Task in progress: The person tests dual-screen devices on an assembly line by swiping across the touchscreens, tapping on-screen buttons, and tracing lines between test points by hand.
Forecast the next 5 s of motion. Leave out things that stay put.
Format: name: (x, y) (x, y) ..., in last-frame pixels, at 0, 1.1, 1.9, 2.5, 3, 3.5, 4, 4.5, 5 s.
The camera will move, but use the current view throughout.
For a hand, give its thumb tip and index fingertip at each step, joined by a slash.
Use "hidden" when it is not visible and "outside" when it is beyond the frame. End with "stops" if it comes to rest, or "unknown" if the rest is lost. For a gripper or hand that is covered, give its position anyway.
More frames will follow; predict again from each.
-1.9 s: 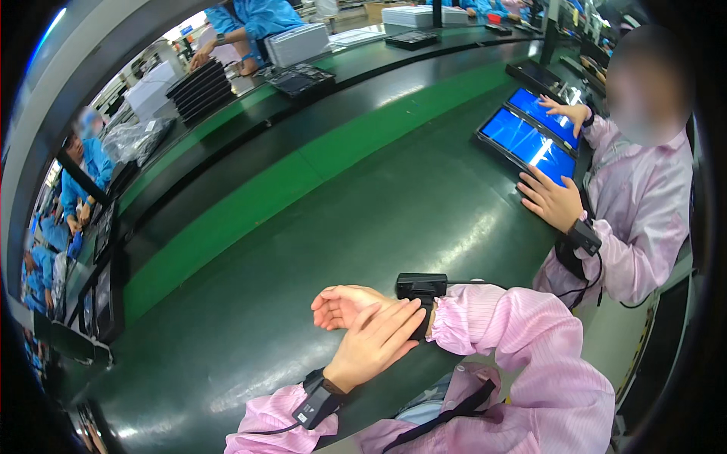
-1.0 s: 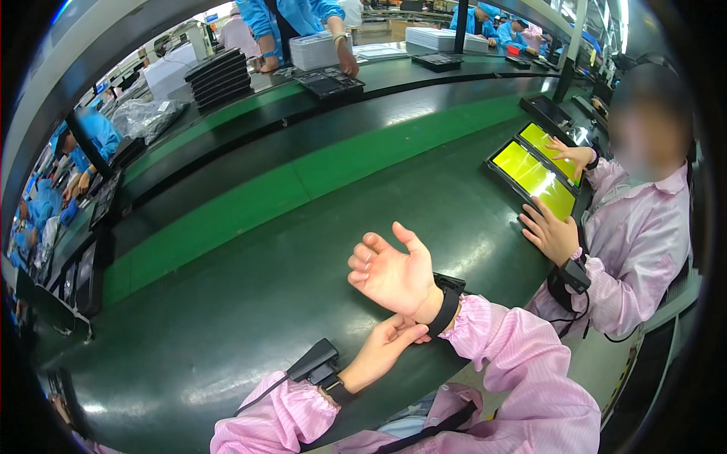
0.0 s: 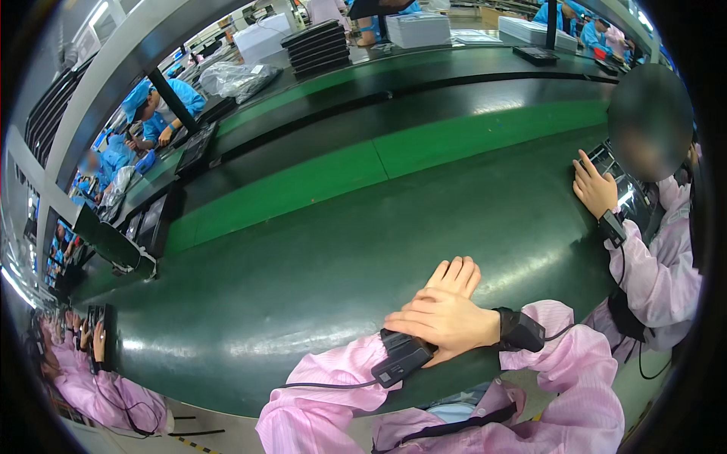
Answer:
black tray holding two tablets: (624, 187) (624, 187) (527, 203) (439, 276) (436, 287) (444, 284) stops
left hand: (469, 309)/(473, 264) (446, 252)/(448, 244) (428, 249)/(426, 230) (311, 311)/(307, 294) (293, 307)/(287, 282) (312, 308)/(300, 278) (306, 344)/(301, 319) (397, 398)/(397, 389) (405, 395)/(400, 390)
right hand: (416, 366)/(391, 324) (410, 329)/(397, 312) (592, 178)/(598, 186) (560, 236)/(555, 230) (539, 238)/(530, 215) (537, 240)/(529, 214) (529, 354)/(528, 339) (539, 329)/(541, 322) (516, 321)/(510, 304)

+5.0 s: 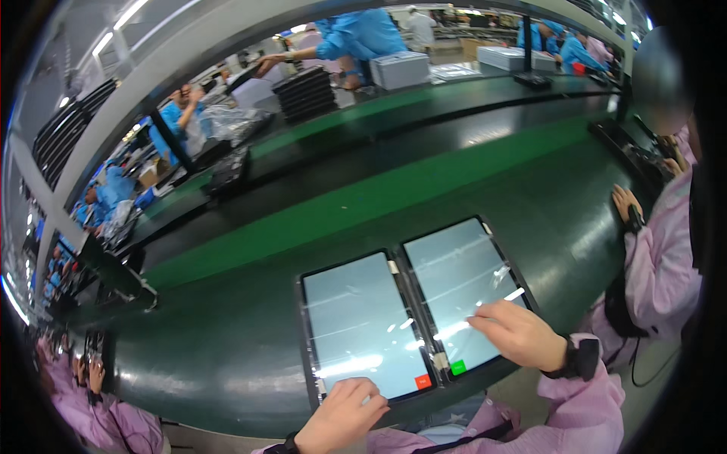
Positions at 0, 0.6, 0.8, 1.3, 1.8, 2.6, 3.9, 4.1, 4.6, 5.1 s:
left hand: (386, 413)/(380, 407) (375, 406)/(368, 401) (327, 376)/(319, 377) (281, 359)/(272, 354) (295, 365)/(284, 358) (320, 392)/(317, 373) (325, 413)/(287, 366) (337, 410)/(289, 367) (303, 345)/(306, 321) (293, 332)/(295, 306)
right hand: (485, 340)/(477, 325) (472, 339)/(460, 326) (496, 341)/(486, 329) (524, 338)/(518, 328) (524, 325)/(523, 313) (465, 301)/(459, 297) (494, 386)/(476, 380) (502, 366)/(484, 362) (485, 281)/(467, 266) (486, 267)/(470, 253)

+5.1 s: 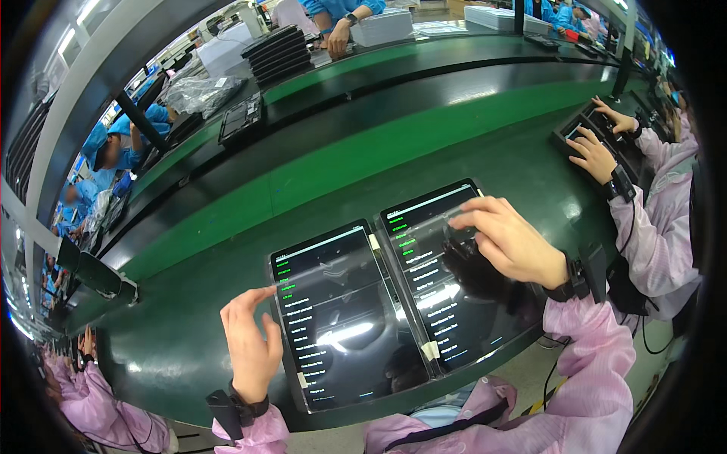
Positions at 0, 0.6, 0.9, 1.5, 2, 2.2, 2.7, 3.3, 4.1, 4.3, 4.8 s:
left hand: (267, 321)/(265, 293) (271, 295)/(272, 266) (282, 303)/(281, 275) (382, 398)/(395, 377) (388, 405)/(393, 389) (389, 404)/(395, 392) (399, 401)/(400, 394) (312, 280)/(317, 252) (321, 310)/(326, 277) (314, 372)/(317, 358) (304, 426)/(314, 392)
right hand: (481, 241)/(463, 225) (427, 232)/(404, 221) (437, 237)/(415, 228) (536, 314)/(511, 292) (553, 333)/(527, 310) (555, 331)/(530, 308) (557, 335)/(531, 309) (514, 223)/(493, 199) (494, 254)/(477, 234) (487, 331)/(465, 301) (479, 379)/(456, 354)

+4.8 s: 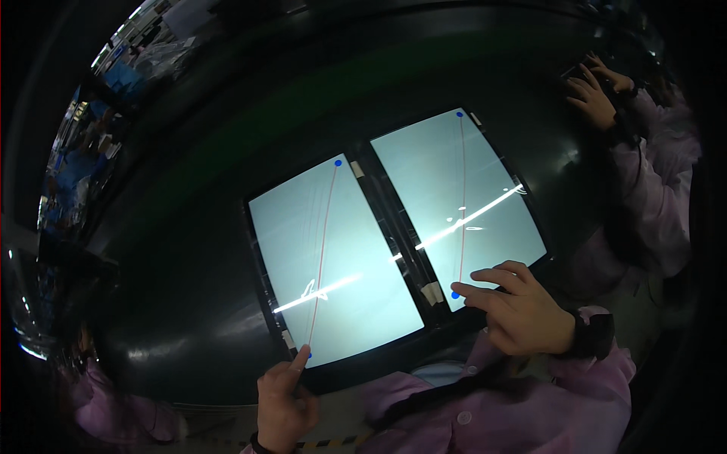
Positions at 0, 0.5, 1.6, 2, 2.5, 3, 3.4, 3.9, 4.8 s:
black tray holding two tablets: (394, 233) (394, 233) (391, 236) (323, 91) (178, 129) stops
left hand: (300, 392)/(306, 351) (304, 393)/(305, 351) (313, 373)/(261, 352) (259, 196)/(256, 201) (296, 163)/(289, 150) unknown
right hand: (488, 324)/(462, 296) (488, 323)/(475, 304) (551, 265)/(571, 233) (456, 108)/(461, 104) (410, 155)/(400, 138) (390, 204)/(376, 193) (390, 202)/(376, 192) unknown

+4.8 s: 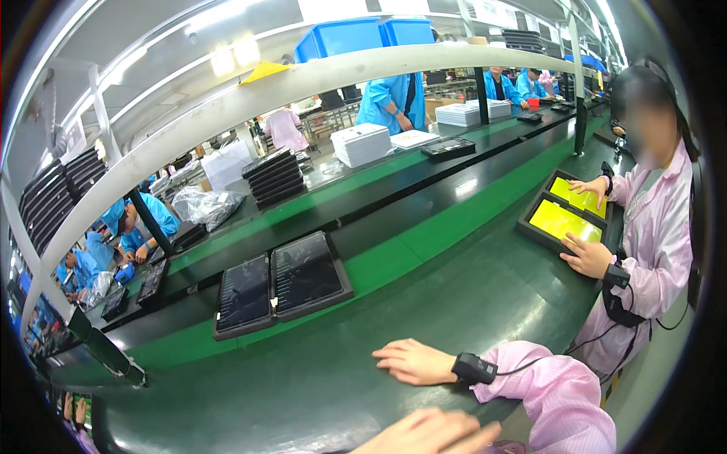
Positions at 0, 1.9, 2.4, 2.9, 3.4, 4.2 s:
black tray holding two tablets: (568, 212) (568, 212) (568, 212) (568, 212) (470, 279) (470, 284)
left hand: outside/(480, 432) (443, 409)/(441, 382) (440, 407)/(442, 385) outside outside outside
right hand: (393, 377)/(378, 367) (402, 435)/(365, 418) (399, 433)/(364, 413) (453, 406)/(440, 394) (515, 328)/(511, 312) (507, 338)/(514, 322)

